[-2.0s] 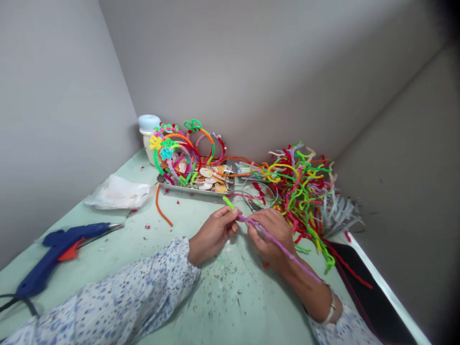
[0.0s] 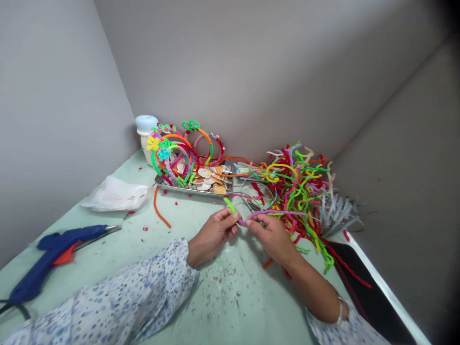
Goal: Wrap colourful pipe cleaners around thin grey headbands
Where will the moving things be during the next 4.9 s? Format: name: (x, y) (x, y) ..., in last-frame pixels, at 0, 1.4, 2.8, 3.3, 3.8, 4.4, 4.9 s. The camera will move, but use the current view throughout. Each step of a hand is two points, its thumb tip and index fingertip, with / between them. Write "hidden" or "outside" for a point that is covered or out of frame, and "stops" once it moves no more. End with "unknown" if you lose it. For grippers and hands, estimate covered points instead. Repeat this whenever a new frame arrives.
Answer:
purple pipe cleaner: (269, 212) (264, 208) (256, 204) (256, 207) (256, 209) (254, 213) (254, 213)

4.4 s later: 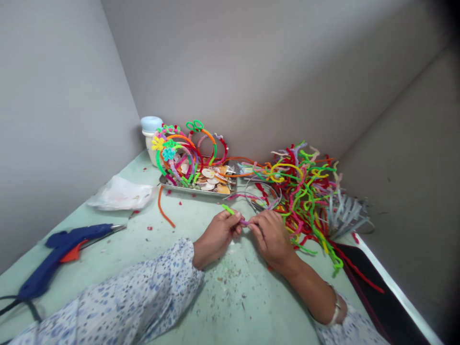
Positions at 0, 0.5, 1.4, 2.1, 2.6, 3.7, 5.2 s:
thin grey headband with lime green end: (256, 226) (256, 226) (257, 225) (257, 225) (259, 225) (261, 225) (241, 209)
purple pipe cleaner: (259, 214) (259, 214) (260, 213) (258, 214) (250, 222) (250, 222) (258, 209)
left hand: (244, 214)/(242, 220) (243, 213)/(242, 220) (244, 213)/(241, 219) (245, 214)/(241, 219) (243, 211)/(243, 217) (245, 209)/(240, 220) (246, 221)/(253, 212)
right hand: (251, 224)/(249, 226) (251, 224)/(249, 224) (251, 224)/(250, 224) (250, 224)/(249, 225) (253, 223)/(252, 225) (258, 224)/(252, 223) (257, 222)/(258, 214)

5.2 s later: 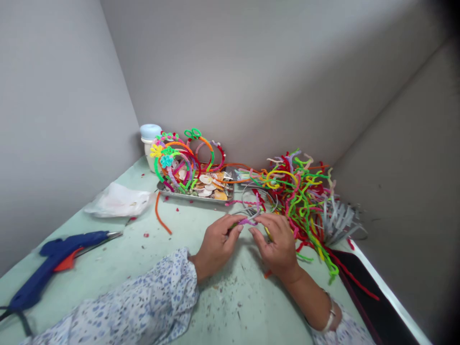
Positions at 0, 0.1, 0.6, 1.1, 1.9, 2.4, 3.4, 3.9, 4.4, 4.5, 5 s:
purple pipe cleaner: (254, 216) (251, 217) (249, 230) (256, 245) (254, 252) (280, 261) (272, 224) (276, 227) (271, 219) (272, 219) (269, 217)
left hand: (241, 227)/(248, 219) (241, 226)/(248, 218) (235, 222)/(241, 216) (239, 226)/(243, 220) (244, 232)/(250, 231) (244, 232)/(250, 232) (245, 233)/(249, 232) (246, 232)/(248, 234) (248, 234)/(249, 236) stops
right hand: (253, 229)/(254, 221) (251, 228)/(253, 222) (256, 234)/(250, 230) (251, 231)/(245, 236) (255, 236)/(247, 232) (254, 237)/(247, 234) (252, 232)/(250, 231) (256, 234)/(252, 232) stops

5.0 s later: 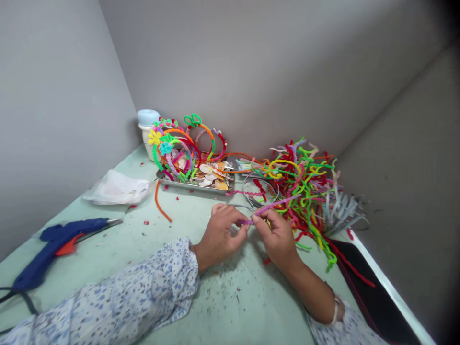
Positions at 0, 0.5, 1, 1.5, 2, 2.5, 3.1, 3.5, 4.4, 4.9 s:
purple pipe cleaner: (270, 206) (266, 205) (262, 206) (261, 206) (260, 207) (258, 209) (253, 210) stops

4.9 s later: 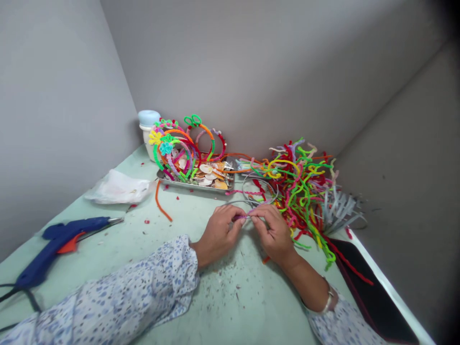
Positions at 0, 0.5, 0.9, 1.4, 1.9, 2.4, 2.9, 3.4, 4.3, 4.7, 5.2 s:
purple pipe cleaner: (253, 210) (252, 208) (252, 210) (247, 223) (246, 220) (248, 225) (251, 226) (253, 234) (278, 254) (280, 248) (281, 225)
left hand: (245, 219)/(248, 219) (238, 213)/(241, 214) (238, 212)/(240, 213) (236, 210)/(239, 212) (240, 213)/(242, 213) (239, 212)/(241, 215) (241, 214)/(243, 217) (241, 215)/(246, 220) (243, 217)/(247, 221) stops
right hand: (255, 218)/(250, 217) (250, 221)/(247, 215) (246, 222)/(243, 218) (254, 223)/(252, 229) (247, 223)/(246, 225) (259, 220)/(253, 228) (256, 222)/(250, 218) (257, 226)/(245, 223) (255, 232)/(244, 226) (254, 228)/(246, 224) (251, 221)/(249, 220)

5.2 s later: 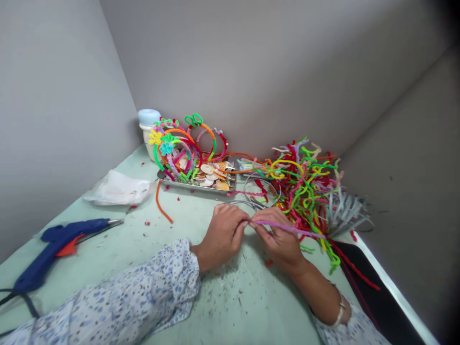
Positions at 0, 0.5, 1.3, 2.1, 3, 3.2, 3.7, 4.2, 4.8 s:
purple pipe cleaner: (285, 228) (275, 211) (269, 209) (266, 208) (259, 205) (258, 204) (255, 205) (253, 211) (253, 213)

